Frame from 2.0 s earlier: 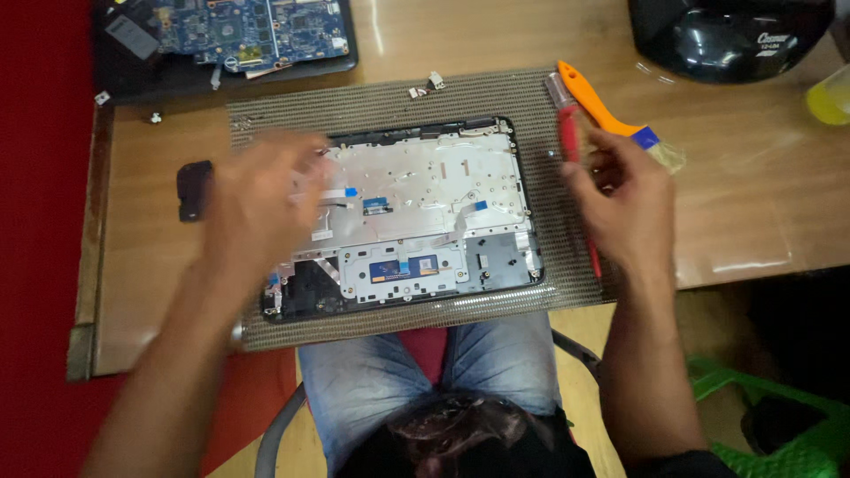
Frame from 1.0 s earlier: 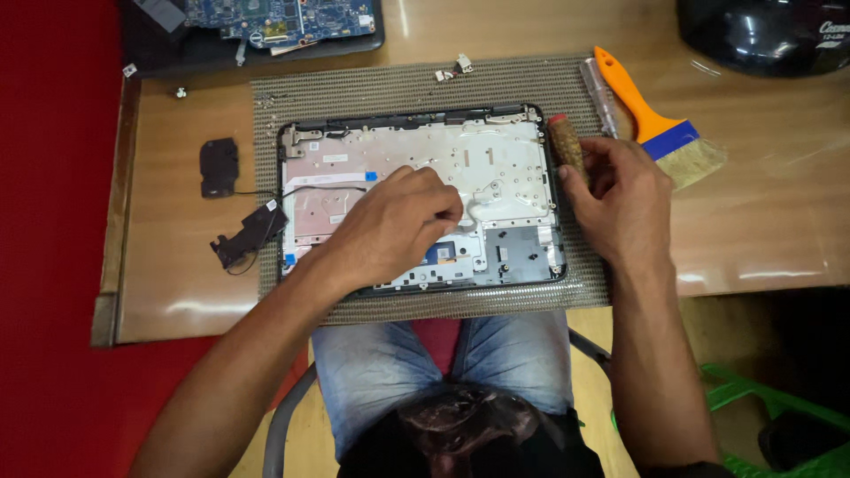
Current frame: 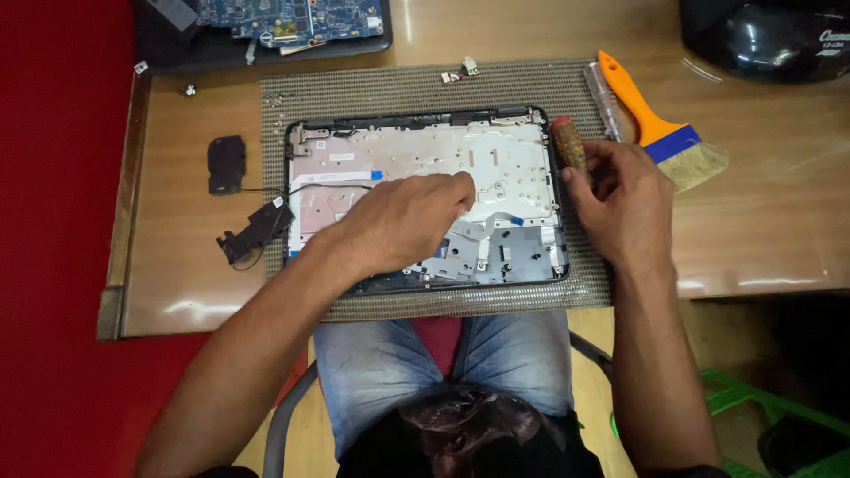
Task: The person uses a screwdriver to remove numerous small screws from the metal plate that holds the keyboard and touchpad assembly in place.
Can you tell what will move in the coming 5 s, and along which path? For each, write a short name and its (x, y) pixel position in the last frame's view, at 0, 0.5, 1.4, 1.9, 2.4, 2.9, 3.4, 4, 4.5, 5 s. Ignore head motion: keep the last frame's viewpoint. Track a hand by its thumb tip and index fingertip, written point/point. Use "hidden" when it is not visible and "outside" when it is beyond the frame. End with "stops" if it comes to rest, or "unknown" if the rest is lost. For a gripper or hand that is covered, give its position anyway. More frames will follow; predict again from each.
metal touchpad bracket with ribbon cable: (445, 255) (448, 257) (433, 255) (423, 258) (401, 271) (393, 273) (384, 271) (373, 284) (338, 275) (324, 215)
left hand: (457, 206)/(462, 209) (442, 211)/(458, 206) (425, 226)/(445, 216) (428, 220)/(449, 211) (409, 296)/(432, 239) (407, 306)/(436, 231) (420, 293)/(436, 236) (407, 293)/(435, 232) (415, 299)/(432, 235) (408, 276)/(426, 229)

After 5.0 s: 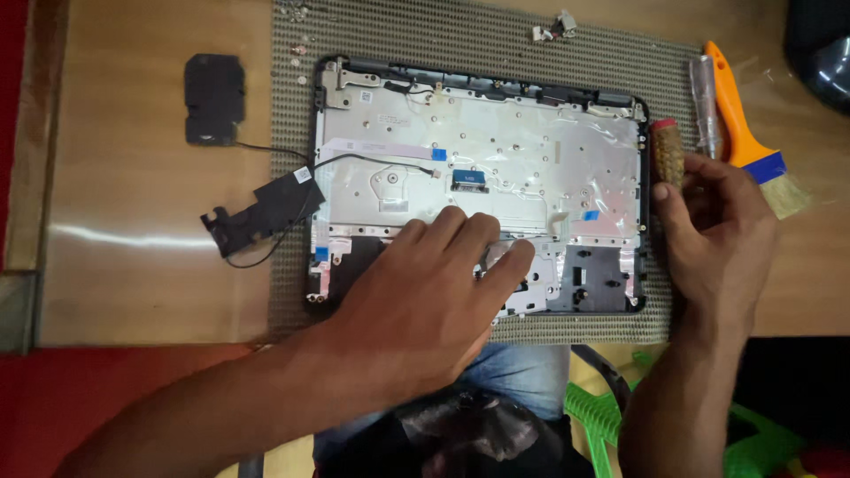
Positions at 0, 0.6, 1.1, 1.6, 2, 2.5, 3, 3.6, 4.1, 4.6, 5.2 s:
metal touchpad bracket with ribbon cable: (511, 279) (508, 278) (508, 276) (504, 274) (515, 274) (541, 276) (547, 276) (549, 275) (546, 273) (542, 273) (549, 275)
left hand: (479, 299)/(519, 246) (479, 321)/(521, 251) (477, 317)/(512, 263) (474, 322)/(510, 271) (481, 319)/(509, 272) (527, 281)/(522, 281) (513, 265)/(509, 265) (514, 267)/(522, 267) (510, 265)/(521, 264) (511, 277)/(519, 262) (535, 258)/(529, 268)

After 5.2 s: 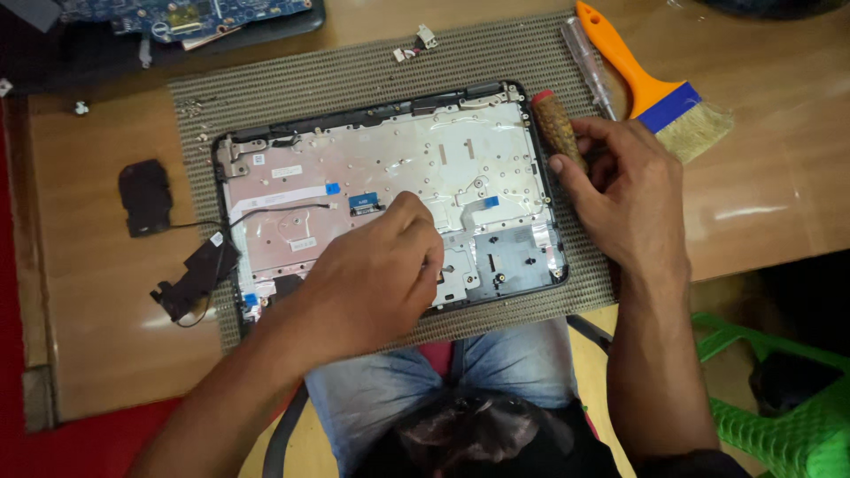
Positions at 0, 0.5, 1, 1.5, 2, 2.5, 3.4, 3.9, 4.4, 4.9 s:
red screwdriver with brown handle: (566, 150) (566, 149) (565, 148) (563, 147) (566, 148) (576, 177) stops
metal touchpad bracket with ribbon cable: (449, 272) (427, 277) (411, 282) (407, 285) (406, 264) (390, 267) (411, 399) (407, 424) (413, 415) (383, 414)
left hand: (430, 260)/(431, 270) (432, 259)/(437, 267) (424, 310)/(416, 277) (412, 330)/(407, 282) (403, 278)/(406, 256) (375, 284)/(387, 260) (377, 419)/(416, 370) (373, 456)/(417, 385) outside/(409, 380) outside/(385, 375)
right hand: (560, 161)/(569, 125) (560, 159)/(568, 127) (564, 159)/(574, 124) (562, 157)/(572, 127) (562, 155)/(578, 122) (583, 141)/(594, 115) (431, 387)/(443, 363) (430, 403)/(437, 391) (430, 419)/(426, 416) (474, 410)/(466, 382)

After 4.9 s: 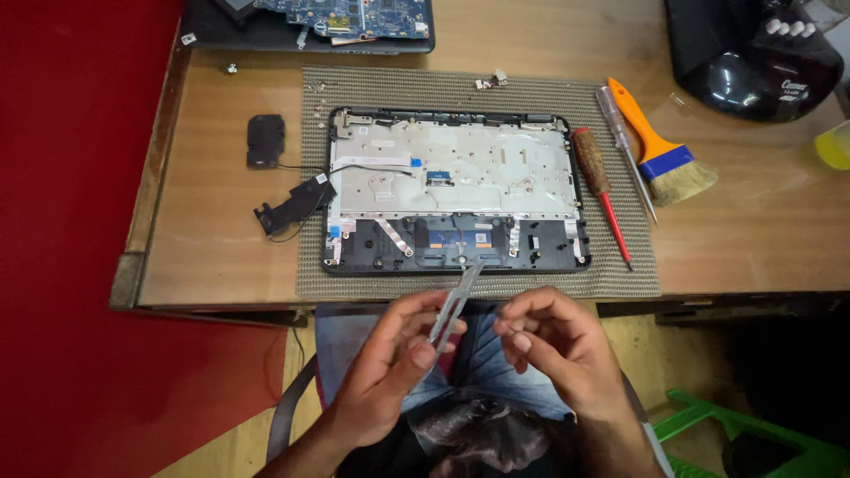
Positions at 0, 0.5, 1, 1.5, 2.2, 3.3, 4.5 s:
metal touchpad bracket with ribbon cable: (449, 316) (449, 322) (436, 308) (422, 302) (423, 307) (422, 305) (420, 296)
left hand: (427, 351)/(446, 298) (428, 348)/(448, 301) (411, 338)/(430, 291) (397, 330)/(417, 283) stops
right hand: (515, 337)/(510, 315) (517, 328)/(522, 311) (510, 236)/(515, 243) (490, 243)/(490, 239) (530, 241)/(526, 233) (562, 276)/(543, 252) (486, 249)/(484, 229)

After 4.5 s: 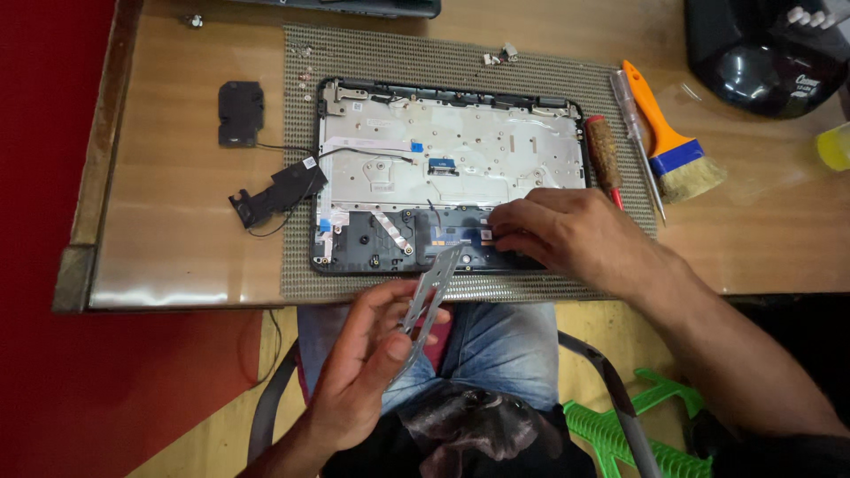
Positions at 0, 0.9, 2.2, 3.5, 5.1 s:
metal touchpad bracket with ribbon cable: (428, 305) (430, 299) (410, 309) (388, 319) (508, 398)
paintbrush with orange handle: (669, 141) (669, 141) (668, 133) (648, 133) (645, 459)
left hand: (402, 343)/(417, 287) (402, 339)/(421, 288) (383, 330)/(417, 301) (332, 308)/(414, 268) (517, 350)/(518, 333)
right hand: (495, 249)/(494, 227) (502, 247)/(483, 237) (669, 181)/(683, 144) (638, 133)/(655, 143) outside/(628, 456)

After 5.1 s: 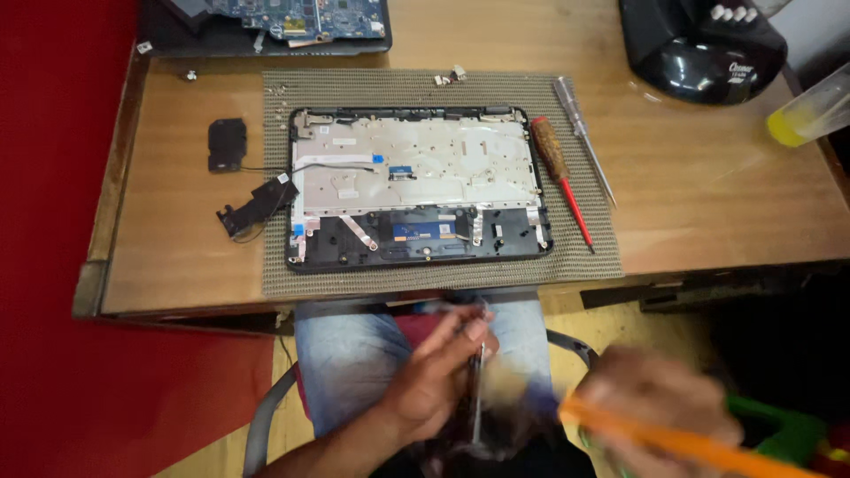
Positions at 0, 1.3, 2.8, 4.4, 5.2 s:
metal touchpad bracket with ribbon cable: (478, 378) (430, 321) (454, 283) outside outside
paintbrush with orange handle: (598, 418) (530, 388) (574, 354) (805, 335) (653, 195)
left hand: (482, 332)/(487, 320) (417, 290)/(452, 250) (474, 365)/(478, 272) outside outside
right hand: (576, 436)/(577, 413) (526, 445)/(509, 401) (547, 355)/(527, 334) (615, 397)/(580, 393) (654, 199)/(665, 188)

